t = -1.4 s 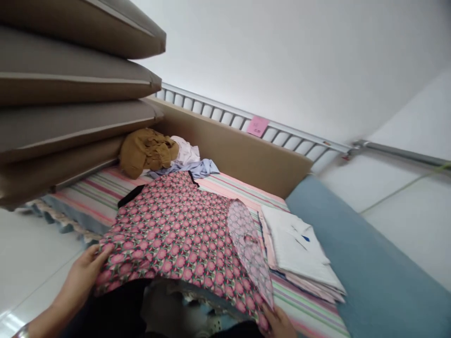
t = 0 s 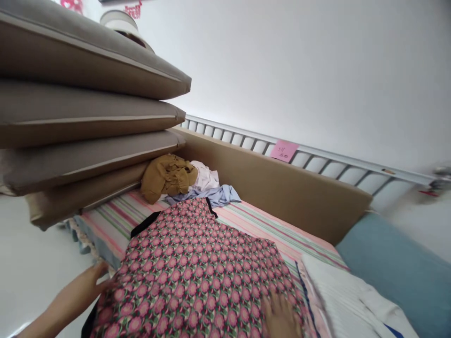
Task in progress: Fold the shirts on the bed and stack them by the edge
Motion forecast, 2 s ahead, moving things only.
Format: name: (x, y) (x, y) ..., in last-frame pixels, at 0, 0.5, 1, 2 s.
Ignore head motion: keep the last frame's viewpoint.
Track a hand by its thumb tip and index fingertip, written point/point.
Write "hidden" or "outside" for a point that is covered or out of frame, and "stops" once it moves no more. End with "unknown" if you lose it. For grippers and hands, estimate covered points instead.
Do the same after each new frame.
pink floral shirt with black trim: (197, 277) (204, 261) (207, 260) (205, 256)
left hand: (115, 275)/(113, 271) (189, 203)/(190, 201) (195, 194)/(195, 196) (185, 227)/(191, 220)

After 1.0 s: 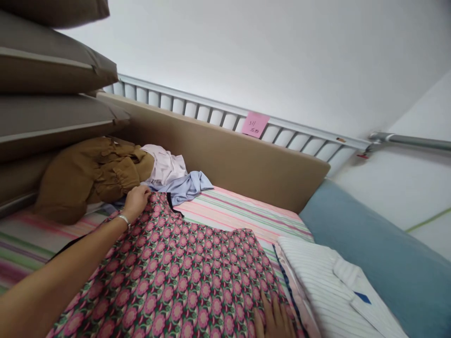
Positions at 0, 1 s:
left hand: (149, 194)/(150, 196) (137, 246)/(147, 233)
right hand: (256, 314)/(260, 296) (203, 254)/(199, 244)

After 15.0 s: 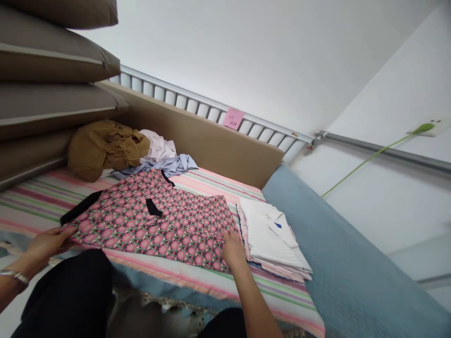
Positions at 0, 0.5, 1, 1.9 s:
pink floral shirt with black trim: (161, 223) (159, 222) (160, 223) (170, 228)
left hand: (79, 228)/(75, 230) (79, 227)/(74, 231) (78, 227)/(75, 231) (70, 225)/(61, 227)
right hand: (229, 246)/(223, 232) (232, 231)/(233, 237) (230, 248)/(231, 248) (234, 256)/(239, 265)

